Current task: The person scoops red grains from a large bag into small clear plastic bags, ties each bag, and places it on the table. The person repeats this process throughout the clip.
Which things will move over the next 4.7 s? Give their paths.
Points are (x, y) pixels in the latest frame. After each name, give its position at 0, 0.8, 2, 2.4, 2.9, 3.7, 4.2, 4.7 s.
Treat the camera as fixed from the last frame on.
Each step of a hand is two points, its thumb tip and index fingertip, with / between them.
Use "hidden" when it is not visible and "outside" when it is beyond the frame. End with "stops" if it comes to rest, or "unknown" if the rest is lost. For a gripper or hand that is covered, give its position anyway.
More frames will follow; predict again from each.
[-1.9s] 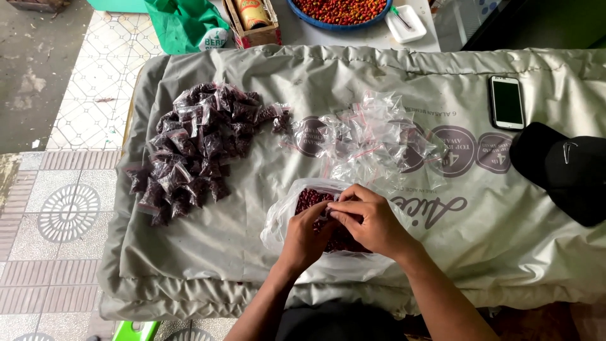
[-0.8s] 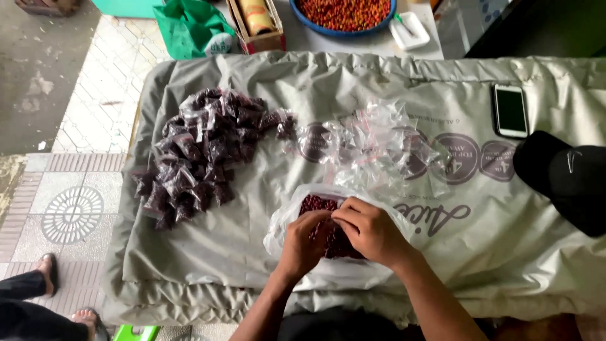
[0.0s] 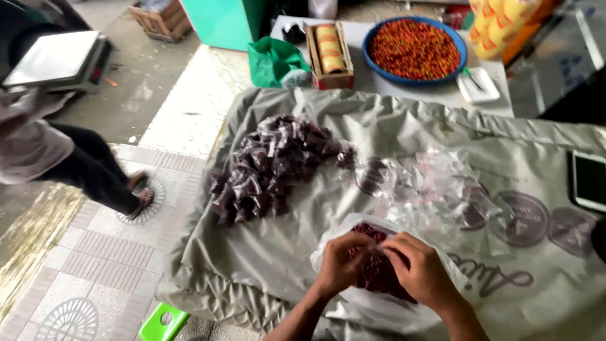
small empty clear plastic bag: (376, 249) (378, 246) (378, 246) (381, 246) (381, 247) (383, 244) (385, 243) (393, 239)
left hand: (374, 245)/(376, 245) (383, 253)/(386, 245) (383, 251)/(385, 245) (383, 253)/(388, 247) (386, 252)/(389, 247) (386, 250)/(387, 246) (390, 256)/(388, 241) (379, 255)/(378, 244)
right hand: (384, 250)/(379, 245) (383, 249)/(383, 249) (384, 248)/(385, 250) (384, 250)/(384, 250) (387, 249)/(385, 250) (389, 247)/(388, 246) (391, 242)/(389, 243) (404, 239)/(402, 234)

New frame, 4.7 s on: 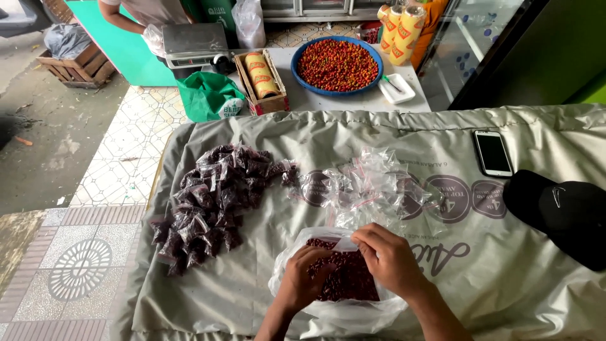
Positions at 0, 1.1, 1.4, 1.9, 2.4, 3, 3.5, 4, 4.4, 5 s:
small empty clear plastic bag: (345, 244) (343, 254) (347, 275) (354, 269) (341, 265) (335, 271) (336, 265) hidden hidden hidden
small clear bag filled with red grains: (291, 173) (291, 173) (291, 173) (291, 173) (291, 173) (291, 173) (291, 173) (291, 173) (288, 169) (325, 273)
left hand: (335, 263)/(333, 252) (328, 258)/(330, 255) (339, 266)/(340, 263) (331, 262)/(334, 259) (330, 247)/(332, 247) (340, 271)/(339, 248) (335, 271)/(334, 269) (284, 211)/(286, 212) (294, 178)/(287, 179) (337, 273)/(340, 262)
right hand: (353, 242)/(350, 238) (362, 256)/(362, 236) (345, 265)/(343, 260) (358, 259)/(353, 253) (339, 262)/(338, 249) (338, 265)/(338, 266) (344, 259)/(341, 254) (377, 191)/(413, 161) (376, 243)/(378, 236) (340, 260)/(329, 248)

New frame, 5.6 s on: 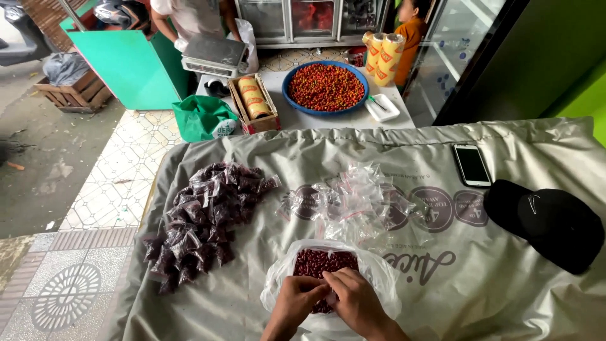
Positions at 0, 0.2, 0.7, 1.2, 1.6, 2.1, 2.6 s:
small clear bag filled with red grains: (325, 297) (319, 292) (328, 292) (327, 293) (325, 280) (320, 286) (322, 287)
left hand: (327, 287)/(331, 292) (323, 281)/(321, 293) (333, 288)/(327, 297) (323, 289)/(316, 300) (325, 283)/(323, 288) (319, 273)/(318, 284) (319, 277)/(319, 285)
right hand: (322, 292)/(323, 271) (316, 306)/(321, 272) (325, 296)/(324, 298) (331, 289)/(331, 298) (348, 266)/(344, 258) (326, 292)/(327, 272) (328, 289)/(327, 274)

